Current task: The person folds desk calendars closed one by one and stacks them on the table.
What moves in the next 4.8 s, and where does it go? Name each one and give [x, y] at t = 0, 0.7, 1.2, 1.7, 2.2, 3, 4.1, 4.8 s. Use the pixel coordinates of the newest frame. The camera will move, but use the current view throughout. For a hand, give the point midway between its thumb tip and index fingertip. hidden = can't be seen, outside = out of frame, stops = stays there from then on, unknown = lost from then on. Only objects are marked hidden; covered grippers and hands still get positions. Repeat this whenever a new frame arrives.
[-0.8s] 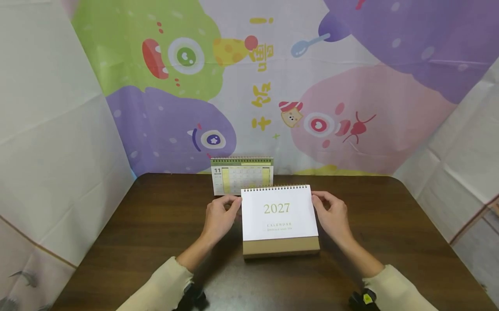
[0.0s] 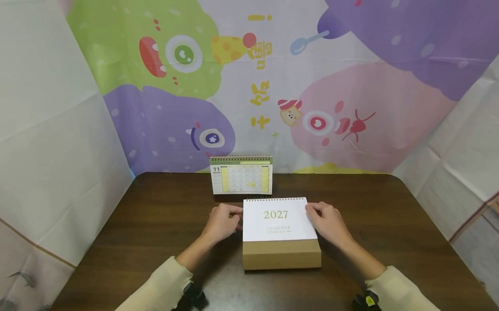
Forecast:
white 2027 desk calendar with brown base: [280, 232] [281, 239] [282, 240] stops
left hand: [240, 210] [242, 217] [244, 218] [244, 205] [257, 207] [268, 225] unknown
right hand: [302, 203] [298, 209] [298, 211] [297, 197] [284, 201] [273, 222] [273, 233] [273, 235]

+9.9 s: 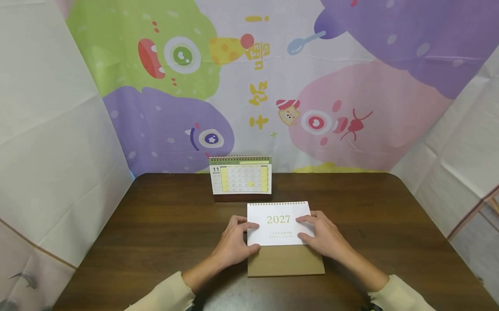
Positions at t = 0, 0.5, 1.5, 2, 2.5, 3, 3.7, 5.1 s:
white 2027 desk calendar with brown base: [284, 238] [290, 234] [310, 224] [317, 218] [327, 216] [336, 210] [343, 208] [343, 208]
left hand: [256, 232] [263, 228] [286, 218] [293, 210] [303, 207] [314, 204] [321, 200] [308, 196]
right hand: [292, 224] [297, 220] [315, 204] [321, 198] [329, 195] [337, 190] [344, 189] [341, 184]

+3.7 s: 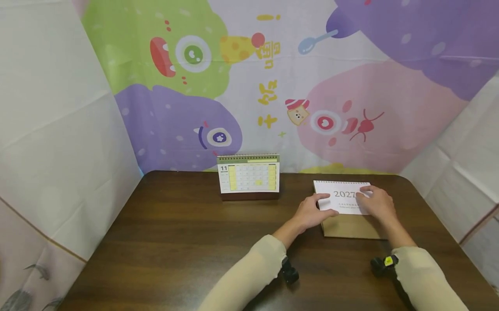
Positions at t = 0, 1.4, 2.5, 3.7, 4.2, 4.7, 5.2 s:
left hand: [328, 201] [315, 197] [283, 195] [250, 195] [231, 190] [219, 180] [214, 171]
right hand: [352, 190] [349, 185] [328, 182] [306, 178] [301, 177] [296, 170] [293, 164]

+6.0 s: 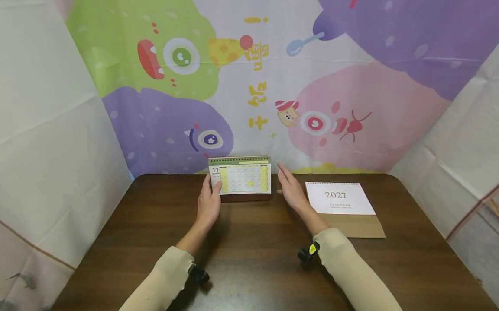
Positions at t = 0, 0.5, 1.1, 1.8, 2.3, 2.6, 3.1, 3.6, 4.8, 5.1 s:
right hand: [276, 166] [269, 168] [269, 171] [266, 178] [275, 172] [272, 172] [270, 172] [270, 176] stops

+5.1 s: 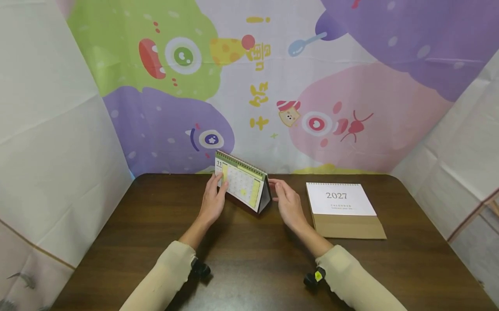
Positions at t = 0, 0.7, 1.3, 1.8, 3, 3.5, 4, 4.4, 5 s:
left hand: [224, 175] [225, 174] [223, 165] [223, 155] [226, 153] [226, 154] [226, 154] [227, 156] [229, 158]
right hand: [269, 180] [265, 185] [267, 187] [267, 190] [268, 188] [270, 184] [267, 178] [266, 174] [260, 175]

